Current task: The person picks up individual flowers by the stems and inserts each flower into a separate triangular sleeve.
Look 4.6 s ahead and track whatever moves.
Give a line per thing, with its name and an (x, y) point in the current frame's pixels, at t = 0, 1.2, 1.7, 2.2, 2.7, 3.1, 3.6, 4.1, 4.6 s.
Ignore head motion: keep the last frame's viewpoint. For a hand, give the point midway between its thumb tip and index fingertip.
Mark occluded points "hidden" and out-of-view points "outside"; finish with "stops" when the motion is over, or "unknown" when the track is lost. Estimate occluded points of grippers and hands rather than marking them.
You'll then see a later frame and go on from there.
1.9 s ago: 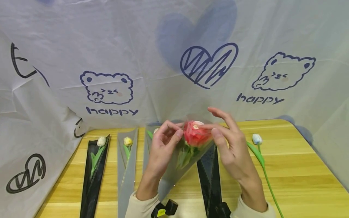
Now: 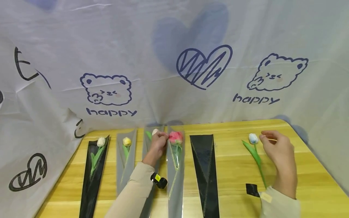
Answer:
pink rose: (176, 147) (170, 136) stops
black flower sleeve: (206, 170) (200, 172) (198, 167) (200, 167) (198, 166) (189, 166) (192, 166) (189, 166) (190, 168)
white and blue tulip: (261, 166) (257, 163) (256, 160) (256, 161) (254, 159) (251, 149) (242, 135) (234, 130) (235, 125)
left hand: (168, 134) (197, 151) (192, 144) (192, 142) (192, 140) (187, 139) stops
right hand: (256, 133) (251, 158) (251, 158) (252, 162) (251, 160) (246, 148) (237, 135) (229, 131) (229, 127)

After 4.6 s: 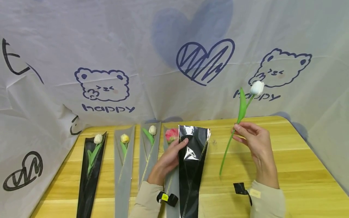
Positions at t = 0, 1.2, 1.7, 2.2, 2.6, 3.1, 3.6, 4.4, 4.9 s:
white and blue tulip: (238, 124) (245, 119) (272, 109) (234, 112) (215, 119) (207, 126) (212, 130) (205, 141) (210, 139)
left hand: (188, 139) (189, 137) (193, 142) (194, 140) (195, 137) (194, 137) (196, 141) (198, 139) (194, 137)
right hand: (230, 124) (236, 121) (256, 111) (225, 116) (209, 122) (206, 123) (223, 114) (212, 121) (218, 121)

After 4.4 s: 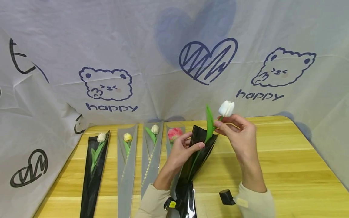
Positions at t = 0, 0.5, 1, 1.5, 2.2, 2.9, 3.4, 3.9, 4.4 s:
black flower sleeve: (190, 168) (194, 167) (193, 163) (194, 162) (190, 160) (188, 159) (188, 162) (188, 163) (200, 159)
white and blue tulip: (207, 140) (213, 138) (211, 139) (203, 147) (195, 143) (193, 140) (193, 143) (195, 144) (199, 145)
left hand: (200, 139) (196, 136) (197, 136) (199, 136) (192, 132) (187, 132) (186, 134) (185, 133) (183, 128)
right hand: (214, 121) (220, 121) (223, 118) (213, 124) (218, 122) (218, 117) (219, 119) stops

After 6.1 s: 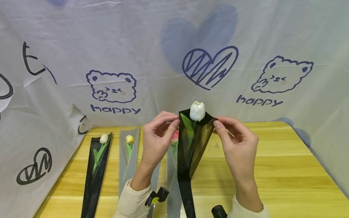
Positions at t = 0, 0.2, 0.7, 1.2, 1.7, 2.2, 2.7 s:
black flower sleeve: (189, 156) (191, 154) (194, 142) (192, 142) (216, 150) (209, 162) (208, 174)
white and blue tulip: (190, 143) (192, 143) (193, 145) (191, 147) (211, 149) (206, 148) (206, 158)
left hand: (178, 120) (178, 119) (177, 110) (175, 109) (208, 150) (202, 156) (200, 159)
right hand: (212, 122) (216, 120) (217, 108) (216, 104) (226, 99) (236, 115) (246, 129)

